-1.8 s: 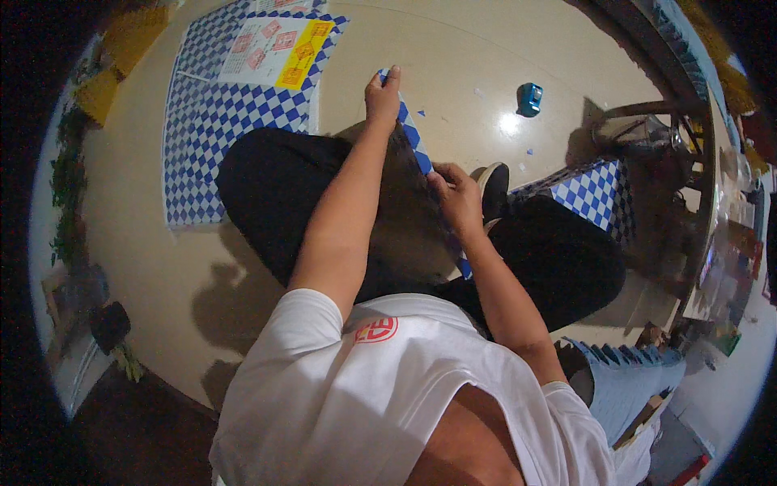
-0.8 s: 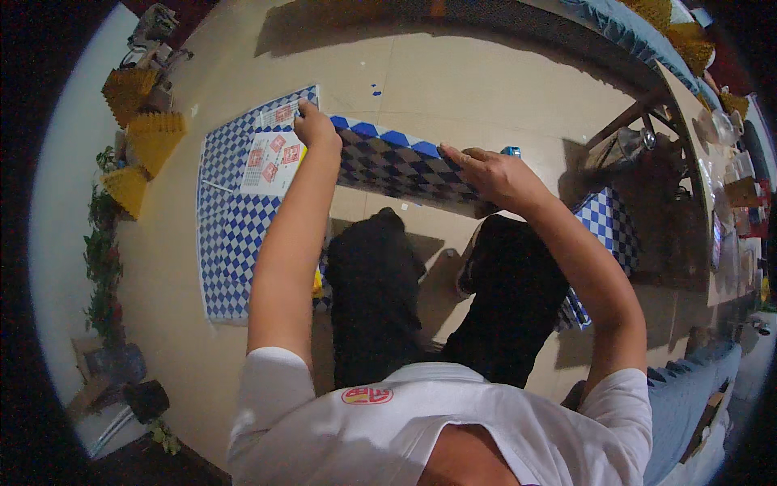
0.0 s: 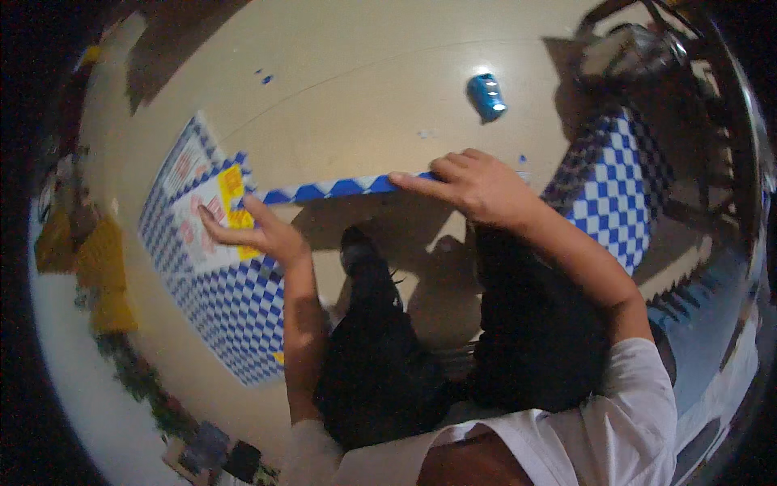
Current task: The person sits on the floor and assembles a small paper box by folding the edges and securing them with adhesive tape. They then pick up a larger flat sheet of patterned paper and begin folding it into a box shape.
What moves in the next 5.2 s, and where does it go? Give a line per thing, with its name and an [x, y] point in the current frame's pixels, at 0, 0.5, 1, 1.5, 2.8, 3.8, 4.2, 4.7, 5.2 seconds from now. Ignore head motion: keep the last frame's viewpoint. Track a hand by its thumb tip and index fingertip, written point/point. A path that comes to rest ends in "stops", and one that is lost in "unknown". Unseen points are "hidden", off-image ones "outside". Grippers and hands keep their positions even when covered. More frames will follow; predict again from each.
blue-and-white checkered flat paper box: [376, 186] [394, 193] [388, 194] [397, 188] [394, 191] [364, 191] [369, 190] [368, 197] [341, 198]
left hand: [249, 196]/[208, 204] [370, 205]/[365, 183] [373, 206]/[362, 182] [368, 206]/[360, 186] [367, 205]/[361, 184] [376, 201]/[367, 177] stops
right hand: [452, 186]/[394, 174] [502, 131]/[484, 110] [487, 180]/[487, 179] [495, 106]/[496, 104] [492, 115]/[497, 121] [449, 174]/[443, 167] [443, 169]/[424, 154] [434, 181]/[396, 172] [446, 197]/[399, 170]

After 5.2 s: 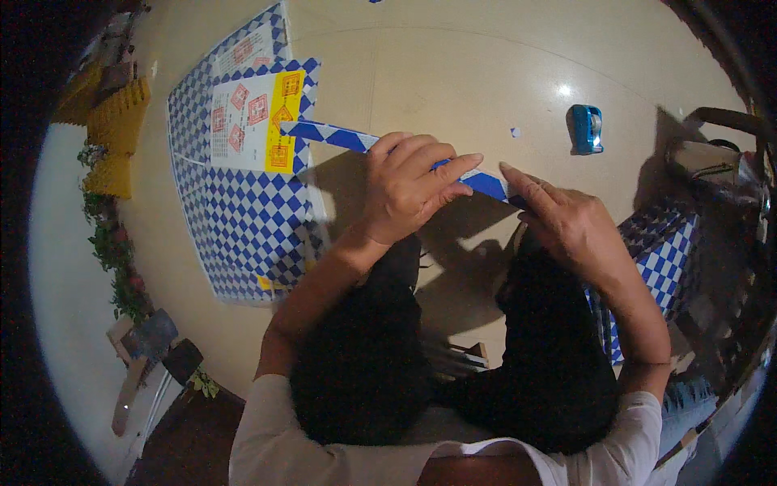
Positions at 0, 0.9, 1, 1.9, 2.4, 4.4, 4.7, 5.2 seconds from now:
blue-and-white checkered flat paper box: [431, 164] [462, 175] [471, 181] [507, 183] [502, 181] [463, 150] [455, 151] [383, 115]
left hand: [464, 191]/[475, 160] [396, 159]/[387, 136] [405, 159]/[406, 139] [445, 155]/[444, 129] [442, 157]/[442, 134] [462, 157]/[458, 128] [461, 161]/[456, 131] [340, 114]/[300, 64]
right hand: [535, 221]/[509, 170] [617, 138]/[612, 125] [616, 148]/[615, 141] [595, 141]/[592, 144] [592, 154]/[588, 156] [477, 143]/[456, 124] [490, 145]/[493, 127] [499, 166]/[501, 135]

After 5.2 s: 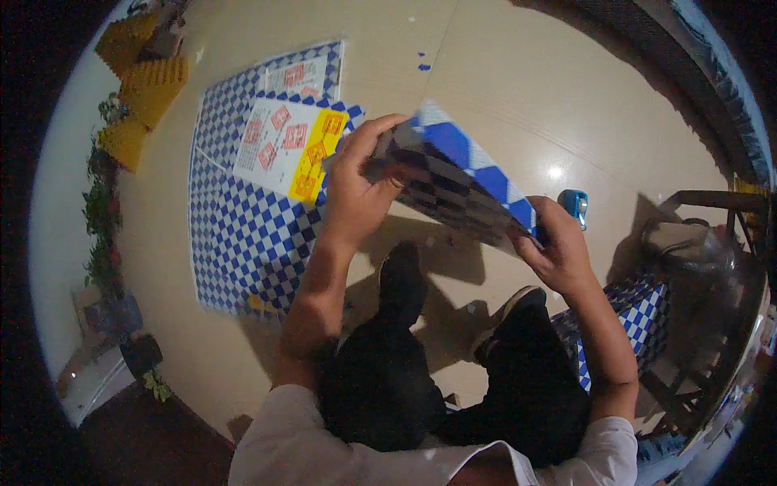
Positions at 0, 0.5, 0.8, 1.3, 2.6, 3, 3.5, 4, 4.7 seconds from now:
blue-and-white checkered flat paper box: [447, 180] [449, 190] [485, 187] [478, 179] [479, 177] [474, 178] [476, 181] [478, 181] [512, 193]
left hand: [423, 170]/[400, 121] [527, 226]/[536, 192] [533, 222]/[541, 203] [532, 228]/[538, 211] [523, 238]/[544, 227] [521, 240]/[545, 226] [534, 251]/[543, 221] [534, 257]/[536, 220] [537, 251]/[543, 219]
right hand: [514, 233]/[520, 211] [502, 238]/[506, 215] [528, 244]/[538, 213] [552, 241]/[555, 224] [557, 237]/[553, 221] [546, 242]/[544, 226] [553, 232]/[550, 231] [552, 238]/[549, 235] [580, 226]/[583, 221]

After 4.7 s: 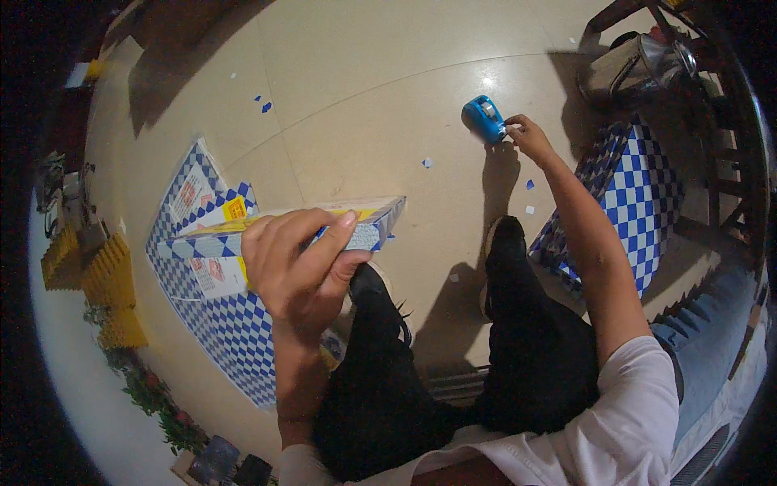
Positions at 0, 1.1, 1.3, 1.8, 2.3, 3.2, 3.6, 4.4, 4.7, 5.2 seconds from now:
blue-and-white checkered flat paper box: [291, 228] [299, 225] [298, 224] [265, 230] [260, 231] [258, 231] [262, 233] [258, 227] [243, 235] [277, 236]
left hand: [373, 250]/[352, 216] [368, 252]/[341, 216] [367, 253]/[340, 217] [374, 240]/[351, 206] [380, 242]/[355, 204] [383, 246]/[355, 204] [362, 226]/[349, 212] [366, 216]/[351, 219] [348, 207]/[335, 192] [192, 245]/[175, 225]
right hand: [503, 128]/[504, 120] [501, 127]/[497, 131] [499, 133]/[497, 137] [503, 145]/[509, 144] [397, 226]/[364, 151] [382, 214]/[373, 160] [389, 227]/[372, 190] [398, 214]/[390, 198] [397, 223]/[387, 175] [457, 200]/[449, 186]

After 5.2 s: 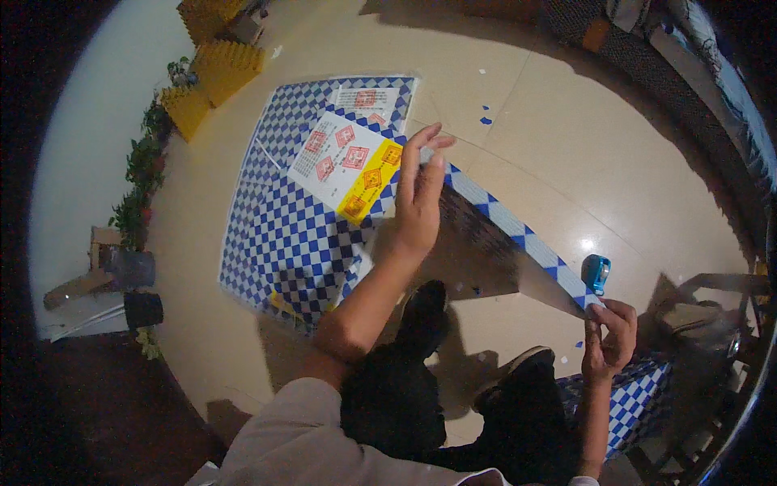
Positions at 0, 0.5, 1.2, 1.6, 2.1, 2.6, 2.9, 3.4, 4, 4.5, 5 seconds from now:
blue-and-white checkered flat paper box: [500, 233] [521, 251] [507, 257] [526, 261] [530, 295] [516, 297] [521, 299] [515, 297] [512, 297] [523, 306] [522, 302]
left hand: [438, 161]/[425, 127] [458, 187]/[465, 159] [455, 153]/[473, 135] [483, 140]/[498, 146] [537, 170]/[547, 177] [517, 176]/[523, 164] [522, 175]/[529, 174] [514, 179]/[521, 176] [514, 177]/[519, 173] [526, 181]/[536, 187] [526, 186]/[544, 192]
right hand: [589, 318]/[596, 309] [613, 343]/[618, 327] [527, 378]/[541, 345] [529, 376]/[539, 343] [542, 359]/[545, 325] [548, 304]/[547, 280] [597, 289]/[602, 284] [595, 285]/[592, 288] [587, 295]/[581, 295] [584, 309]/[583, 309] [553, 209]/[554, 150]

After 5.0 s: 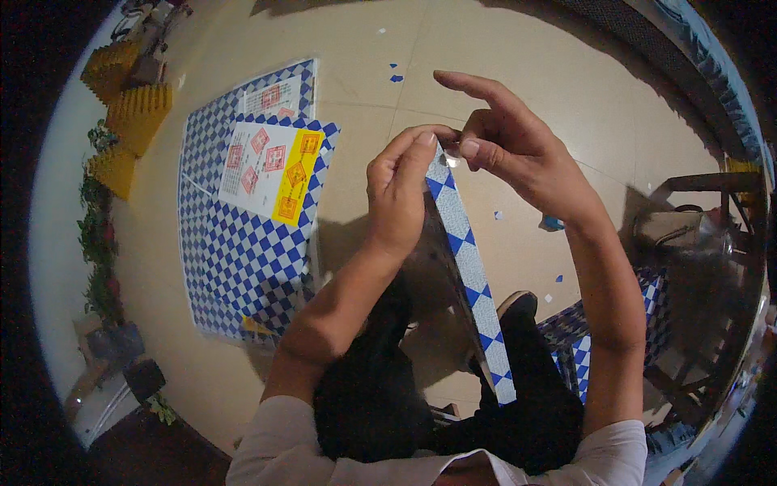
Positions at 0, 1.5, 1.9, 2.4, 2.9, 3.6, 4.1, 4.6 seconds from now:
blue-and-white checkered flat paper box: [461, 267] [463, 271] [458, 279] [457, 212] [479, 222] [480, 222] [478, 220] [462, 226]
blue tape dispenser: [552, 222] [552, 222] [552, 222] [552, 222] [552, 222] [553, 204] stops
left hand: [425, 135]/[453, 135] [428, 150]/[450, 141] [418, 139]/[440, 145] [413, 77]/[413, 60] [462, 199]/[468, 152] [463, 197]/[472, 180] [461, 199]/[468, 178] [455, 191]/[466, 181]
right hand: [462, 152]/[447, 83] [440, 165]/[418, 122] [432, 175]/[426, 146] [471, 222]/[464, 163] [518, 203]/[519, 185] [558, 216]/[557, 217] [560, 220]/[554, 222] [548, 221]/[546, 226]

